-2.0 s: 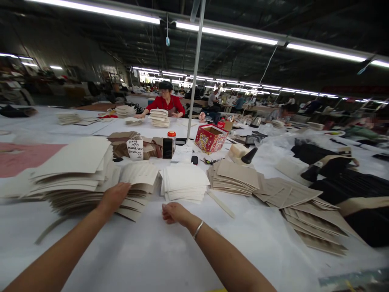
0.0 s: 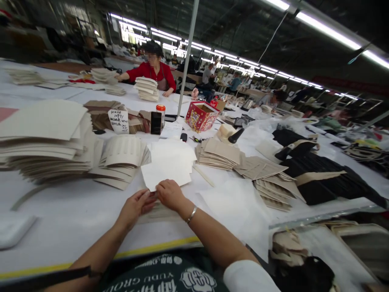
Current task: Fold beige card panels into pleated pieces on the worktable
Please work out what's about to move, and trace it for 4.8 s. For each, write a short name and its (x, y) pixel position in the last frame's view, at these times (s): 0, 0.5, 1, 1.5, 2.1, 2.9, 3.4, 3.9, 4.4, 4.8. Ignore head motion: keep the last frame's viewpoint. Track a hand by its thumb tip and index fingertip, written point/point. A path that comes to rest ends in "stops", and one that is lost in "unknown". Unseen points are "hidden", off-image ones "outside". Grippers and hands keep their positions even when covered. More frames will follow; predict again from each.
beige card panel: (167, 173) (164, 189) (165, 191) (165, 190) (158, 198) (168, 192) (162, 183) (152, 206) (155, 208) (159, 200)
white backing sheet: (167, 170) (164, 188) (164, 189) (164, 189) (164, 189) (238, 188) stops
left hand: (152, 193)/(152, 192) (153, 213)/(156, 213) (153, 215)/(155, 218) (154, 215)/(154, 222) (149, 213)/(146, 212) (154, 202)/(151, 202) (152, 197)/(148, 169) (141, 212)/(125, 187) (145, 225)/(144, 219) (147, 210)/(143, 210)
right hand: (158, 191)/(159, 191) (153, 212)/(153, 213) (156, 212)/(154, 215) (156, 213)/(155, 217) (175, 191)/(174, 194) (213, 201)/(216, 184) (185, 198)/(187, 201) (176, 210)/(181, 201) unknown

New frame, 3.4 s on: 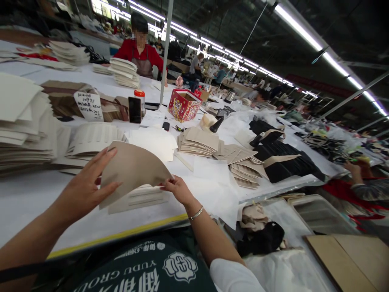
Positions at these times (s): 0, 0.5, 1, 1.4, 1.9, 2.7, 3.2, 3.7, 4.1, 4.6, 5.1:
beige card panel: (135, 169) (128, 193) (127, 193) (135, 188) (142, 184) (143, 184) (143, 184) (143, 186) (142, 188) (144, 187) (140, 186)
left hand: (122, 181)/(118, 154) (114, 200)/(96, 176) (115, 209)/(116, 204) (121, 197)/(118, 199) (129, 194)/(125, 186) (130, 193)/(124, 188) (131, 193)/(124, 188) (130, 196)/(125, 190) (125, 202)/(124, 194) (122, 204)/(120, 193) (161, 208)/(164, 200)
right hand: (162, 183)/(164, 186) (154, 196)/(159, 188) unknown

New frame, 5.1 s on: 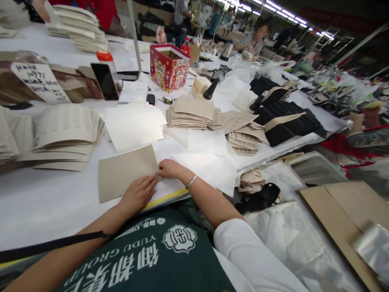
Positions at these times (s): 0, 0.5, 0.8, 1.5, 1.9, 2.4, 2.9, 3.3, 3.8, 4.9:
left hand: (155, 190)/(157, 181) (157, 185)/(158, 181) (157, 178)/(158, 179) (156, 186)/(161, 183) (156, 186)/(161, 184) (154, 186)/(162, 183) (153, 177)/(157, 176) (158, 174)/(156, 176) (156, 174)/(154, 175) (127, 202)/(138, 190)
right hand: (158, 173)/(161, 175) (158, 165)/(161, 168) (158, 166)/(160, 167) (158, 169)/(157, 167) (158, 167)/(157, 165) (158, 161)/(155, 161) (156, 158)/(154, 158) (155, 156)/(153, 155) (154, 150)/(151, 151) (156, 184)/(148, 181)

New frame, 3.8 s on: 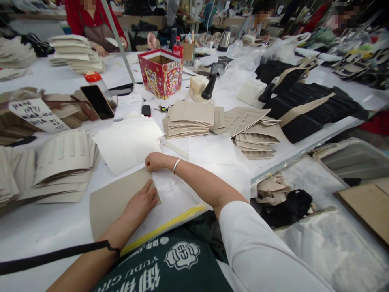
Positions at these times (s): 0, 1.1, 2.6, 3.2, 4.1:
beige card panel: (123, 200) (120, 209) (114, 222) (115, 215) (116, 216)
left hand: (156, 197)/(155, 197) (126, 235)/(137, 218) (128, 231)/(129, 224) (131, 222)/(126, 214) (119, 209)/(123, 201)
right hand: (151, 169)/(149, 170) (156, 209)/(147, 206) (136, 229)/(132, 223) (138, 218)/(137, 212) (133, 203)/(129, 198)

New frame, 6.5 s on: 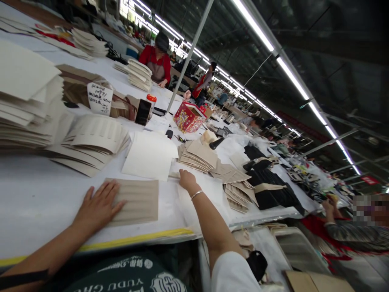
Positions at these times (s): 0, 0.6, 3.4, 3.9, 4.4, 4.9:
beige card panel: (130, 201) (130, 201) (109, 218) (107, 217) (109, 214) (111, 212)
flat cream creasing tool: (174, 175) (170, 176) (174, 208) (133, 178) (136, 180) (156, 198)
left hand: (121, 201)/(118, 186) (126, 200)/(126, 186) (105, 234)/(116, 221) (113, 229)/(114, 203) (115, 228)/(119, 202) (118, 228)/(122, 201)
right hand: (184, 177)/(181, 173) (165, 175)/(163, 178) (163, 208)/(161, 206) (127, 181)/(125, 187) (128, 182)/(127, 187) (149, 208)/(147, 215)

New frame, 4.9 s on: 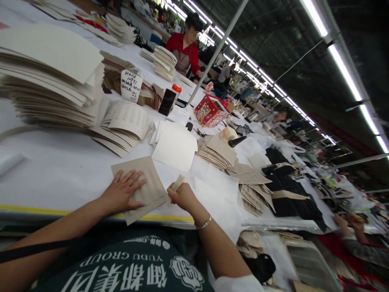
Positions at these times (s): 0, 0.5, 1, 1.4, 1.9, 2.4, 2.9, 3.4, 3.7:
flat cream creasing tool: (177, 184) (159, 165) (154, 157) (168, 189) (164, 176) (150, 162) (145, 172) (143, 168) (141, 166)
left hand: (142, 204)/(146, 181) (142, 203)/(146, 180) (143, 203)/(146, 180) (142, 204)/(147, 181) (143, 204)/(142, 177) (142, 207)/(142, 177) (141, 206)/(139, 175) (141, 207)/(139, 177) (139, 208)/(136, 175)
right hand: (170, 192)/(168, 198) (152, 170)/(151, 174) (149, 159)/(150, 163) (160, 189)/(159, 194) (153, 179)/(152, 185) (142, 165)/(142, 171) (140, 174)/(140, 177) unknown

